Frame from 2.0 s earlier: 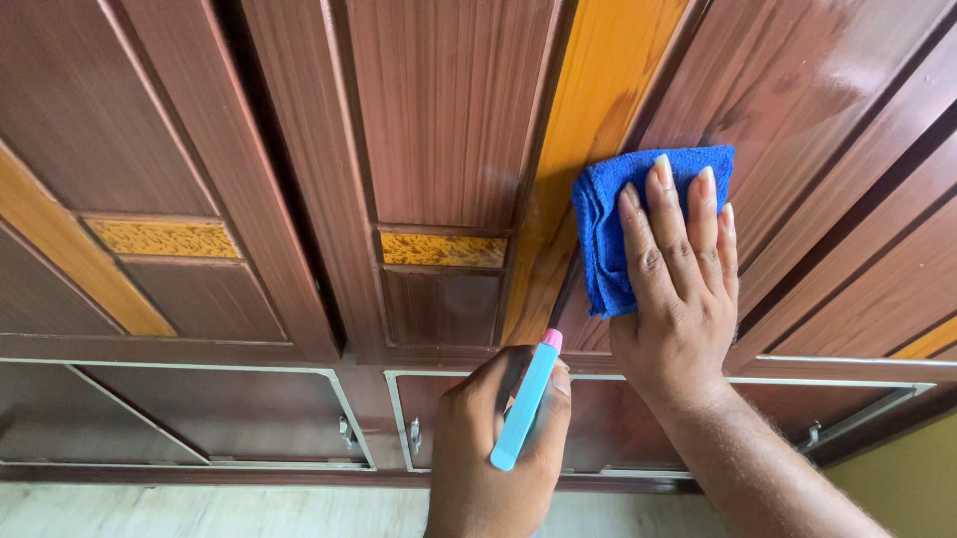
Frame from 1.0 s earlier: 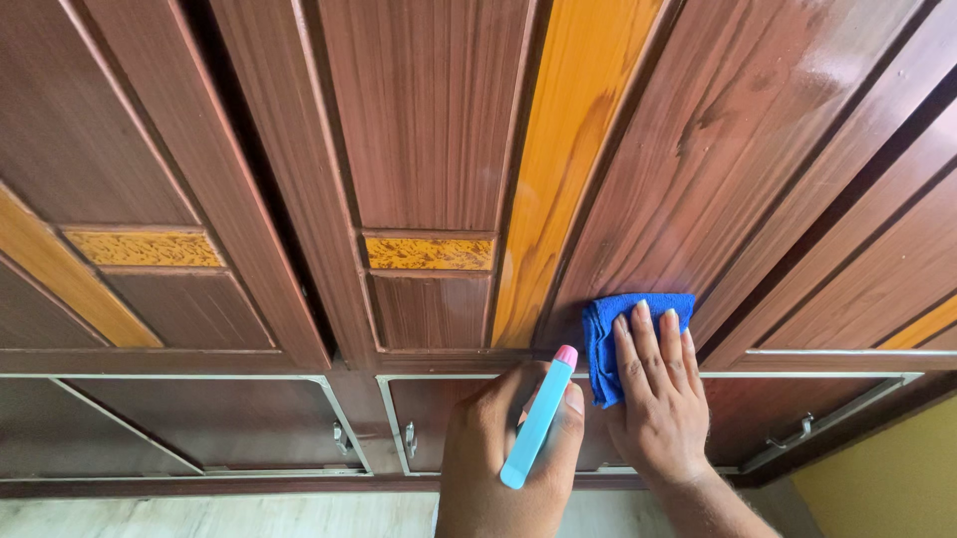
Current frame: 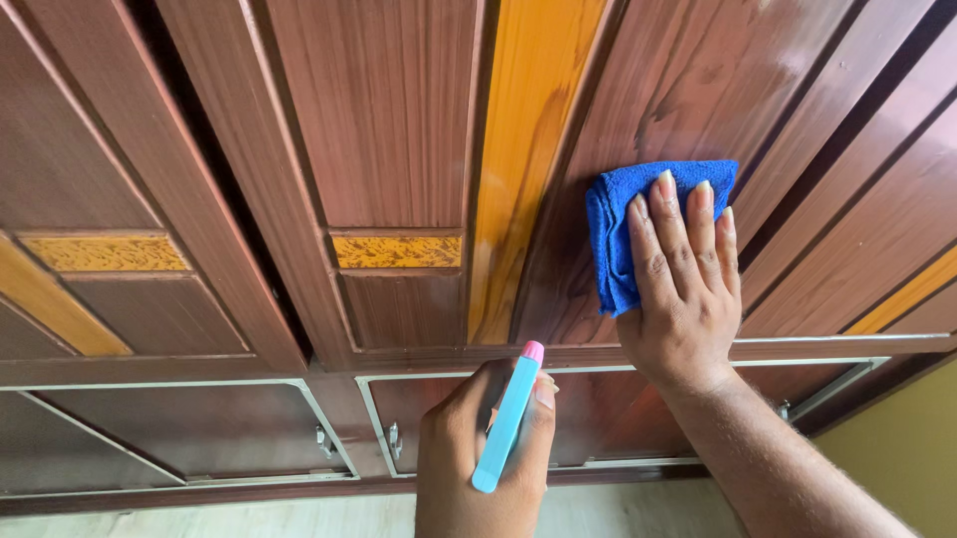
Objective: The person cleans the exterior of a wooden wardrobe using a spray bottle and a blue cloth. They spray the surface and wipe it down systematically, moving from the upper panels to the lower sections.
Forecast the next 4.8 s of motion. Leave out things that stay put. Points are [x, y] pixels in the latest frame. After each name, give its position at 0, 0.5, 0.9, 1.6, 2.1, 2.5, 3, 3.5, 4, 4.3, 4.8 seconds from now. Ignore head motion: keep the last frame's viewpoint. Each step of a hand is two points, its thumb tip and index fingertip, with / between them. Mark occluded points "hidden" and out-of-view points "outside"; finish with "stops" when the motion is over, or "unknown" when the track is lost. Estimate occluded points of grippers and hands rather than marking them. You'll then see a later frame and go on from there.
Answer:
spray bottle with light blue head and pink nozzle: [505, 426] [525, 431] [546, 462] [518, 468] [528, 475] [541, 469] [525, 478] [502, 478] [495, 471] [492, 464] [477, 477]
blue cloth: [655, 229] [651, 232] [647, 261] [653, 239] [594, 301] [605, 326] [651, 318] [641, 325] [622, 353] [616, 352] [563, 353]
left hand: [541, 385]/[539, 381] [562, 391]/[561, 390] [584, 415]/[580, 415] [559, 429]/[553, 428] [567, 430]/[564, 420] [584, 441]/[580, 421] [568, 442]/[569, 435] [530, 443]/[532, 428] [520, 440]/[523, 435] [516, 436]/[515, 431] [496, 443]/[497, 432]
right hand: [634, 270]/[638, 201] [639, 286]/[635, 205] [652, 315]/[630, 237] [654, 296]/[644, 211] [606, 345]/[563, 285] [617, 370]/[583, 305] [655, 357]/[638, 290] [629, 363]/[630, 307] [614, 385]/[612, 338] [585, 392]/[608, 341] [536, 397]/[547, 340]

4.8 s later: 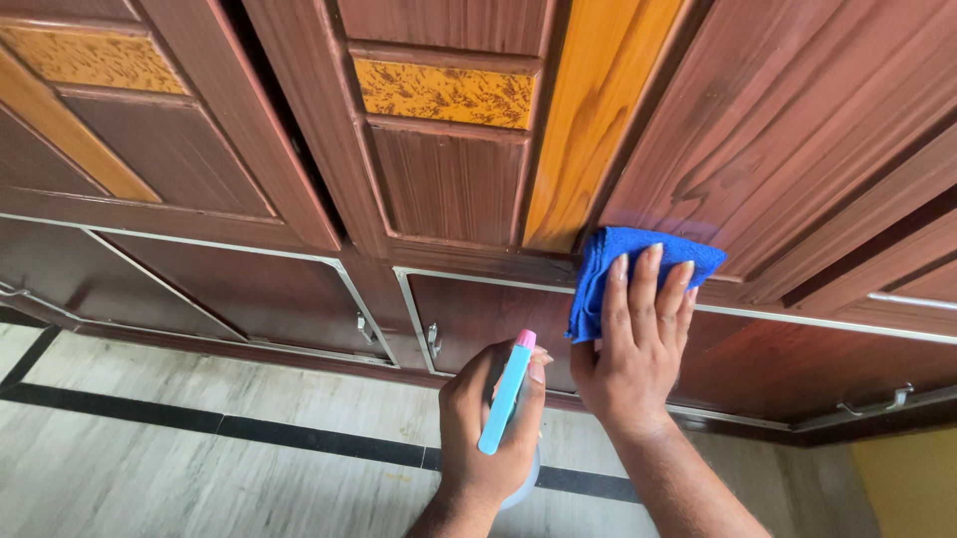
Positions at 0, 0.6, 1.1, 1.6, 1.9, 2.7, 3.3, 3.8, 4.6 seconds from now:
spray bottle with light blue head and pink nozzle: [505, 399] [471, 385] [497, 381] [536, 377] [554, 391] [496, 399] [420, 374] [402, 365] [398, 361]
blue cloth: [637, 278] [582, 285] [663, 298] [749, 307] [745, 304] [581, 296] [637, 302] [552, 280] [493, 268]
left hand: [534, 367]/[537, 355] [503, 353]/[507, 338] [529, 351]/[533, 341] [569, 349]/[573, 347] [585, 367]/[582, 361] [526, 367]/[530, 355] [452, 344]/[459, 338] [430, 335]/[435, 335] [419, 323]/[424, 311]
right hand: [591, 324]/[619, 258] [567, 329]/[554, 266] [640, 336]/[642, 276] [714, 340]/[739, 287] [702, 331]/[734, 286] [575, 333]/[550, 280] [615, 339]/[610, 287] [561, 322]/[509, 275] [495, 308]/[454, 261]

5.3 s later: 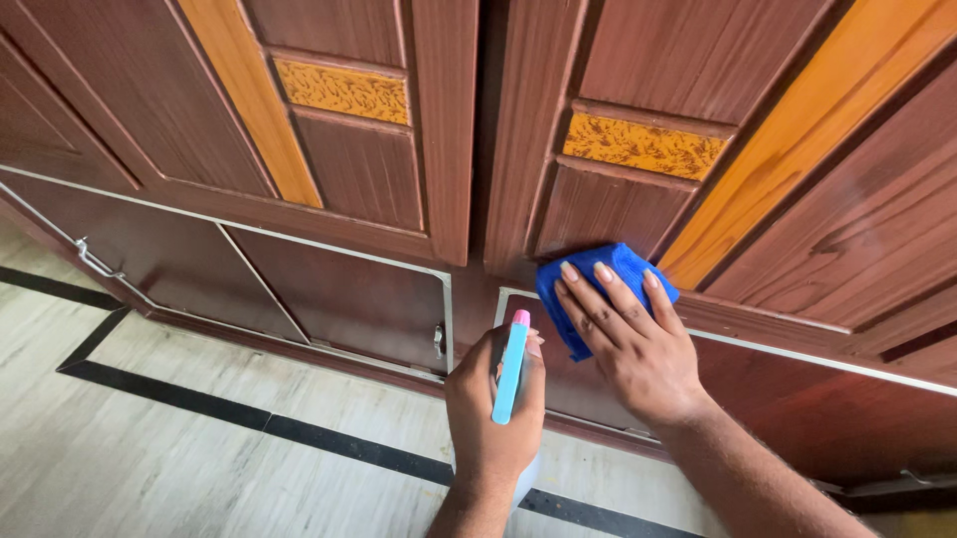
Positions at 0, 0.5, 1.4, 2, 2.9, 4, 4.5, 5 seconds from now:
spray bottle with light blue head and pink nozzle: [510, 374] [482, 374] [575, 390] [639, 394] [798, 409] [747, 394] [782, 405] [750, 404]
blue cloth: [601, 296] [529, 267] [667, 327] [782, 352] [820, 369] [881, 319] [802, 356] [875, 302]
left hand: [532, 344]/[531, 336] [508, 341]/[509, 329] [601, 360]/[598, 344] [664, 369]/[663, 358] [844, 385]/[834, 372] [798, 365]/[791, 355] [834, 374]/[822, 363] [801, 377]/[792, 357]
right hand: [596, 335]/[562, 285] [518, 326]/[484, 269] [662, 365]/[630, 316] [773, 396]/[750, 337] [805, 409]/[810, 345] [814, 346]/[880, 294] [748, 373]/[797, 335] [837, 344]/[862, 270]

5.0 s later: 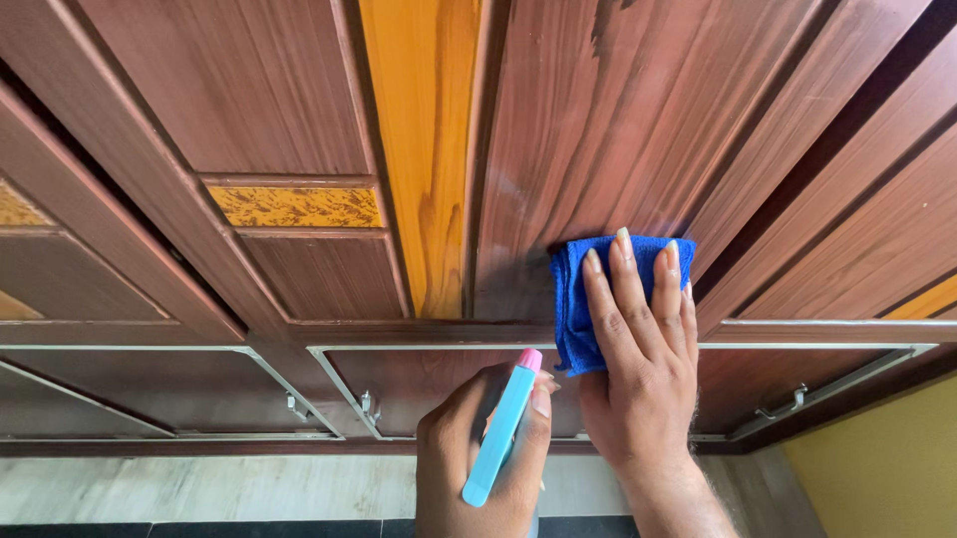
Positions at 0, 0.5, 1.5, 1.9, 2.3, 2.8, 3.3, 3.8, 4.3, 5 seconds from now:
spray bottle with light blue head and pink nozzle: [499, 435] [489, 438] [406, 429] [375, 435] [355, 432] [342, 432] [311, 437] [303, 440] [304, 438] [329, 432]
blue cloth: [616, 296] [571, 347] [583, 289] [548, 337] [529, 288] [522, 256] [491, 333] [444, 271] [352, 288] [485, 368]
left hand: [538, 396]/[539, 373] [527, 394]/[527, 379] [449, 384]/[456, 367] [421, 389]/[428, 364] [398, 389]/[404, 357] [386, 389]/[393, 365] [358, 393]/[366, 367] [348, 396]/[352, 358] [347, 395]/[345, 346] [370, 391]/[370, 350]
right hand: [600, 341]/[595, 269] [549, 381]/[549, 336] [562, 321]/[553, 261] [529, 373]/[523, 314] [519, 326]/[497, 257] [521, 300]/[486, 227] [492, 374]/[460, 312] [463, 316]/[396, 243] [327, 346]/[290, 274] [484, 402]/[442, 362]

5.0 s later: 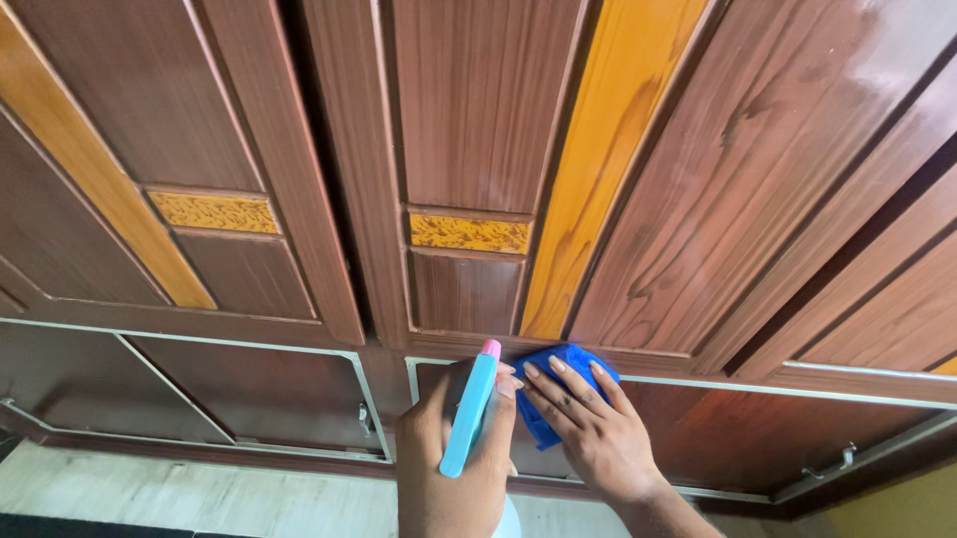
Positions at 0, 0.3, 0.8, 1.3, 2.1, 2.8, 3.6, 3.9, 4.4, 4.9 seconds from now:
spray bottle with light blue head and pink nozzle: [470, 415] [489, 416] [518, 419] [531, 422] [535, 456] [429, 430] [389, 430] [410, 428] [426, 430] [418, 430]
blue cloth: [564, 389] [572, 409] [591, 427] [590, 438] [606, 438] [560, 452] [474, 383] [469, 386] [513, 397] [461, 381]
left hand: [508, 383]/[500, 353] [526, 386]/[523, 368] [554, 392]/[553, 377] [565, 400]/[567, 404] [571, 429]/[560, 410] [456, 414]/[450, 418] [409, 424]/[409, 424] [426, 416]/[421, 409] [442, 420]/[440, 417] [436, 421]/[431, 414]
right hand: [561, 421]/[527, 380] [582, 454]/[562, 395] [624, 418]/[599, 413] [601, 424]/[578, 410] [604, 436]/[602, 417] [552, 461]/[557, 423] [474, 413]/[438, 395] [472, 432]/[437, 397] [513, 443]/[488, 399] [469, 435]/[442, 399]

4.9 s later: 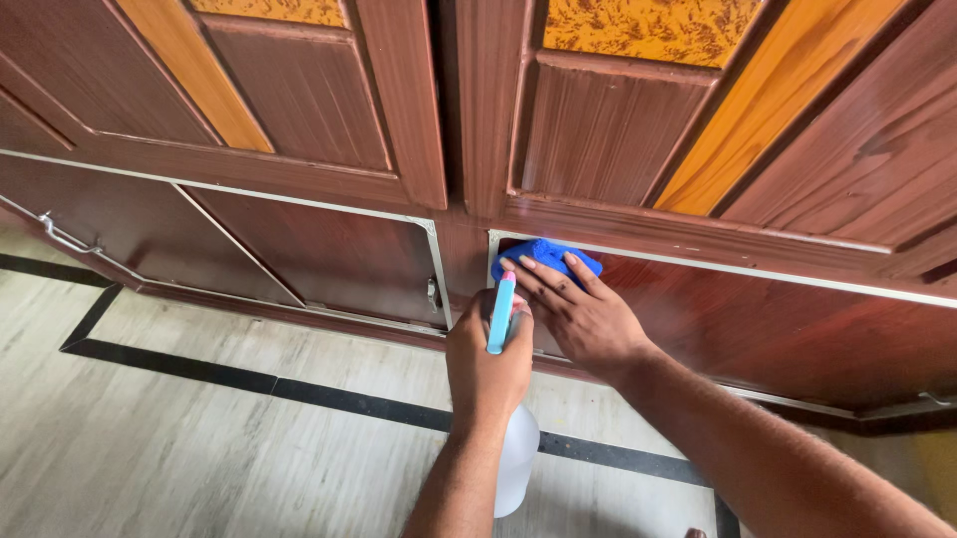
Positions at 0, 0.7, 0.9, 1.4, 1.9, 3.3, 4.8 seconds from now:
spray bottle with light blue head and pink nozzle: [501, 317] [554, 324] [553, 328] [550, 330] [560, 327] [574, 329] [625, 341]
blue cloth: [544, 267] [629, 289] [631, 291] [572, 276] [613, 285] [618, 286] [680, 298]
left hand: [523, 310]/[516, 301] [582, 306]/[572, 303] [579, 313]/[569, 317] [575, 313]/[563, 316] [585, 308]/[575, 309] [599, 312]/[588, 306] [651, 328]/[639, 334]
right hand: [550, 326]/[522, 286] [635, 336]/[602, 289] [640, 342]/[606, 296] [572, 332]/[548, 289] [623, 331]/[590, 284] [623, 337]/[600, 285] [678, 345]/[660, 293]

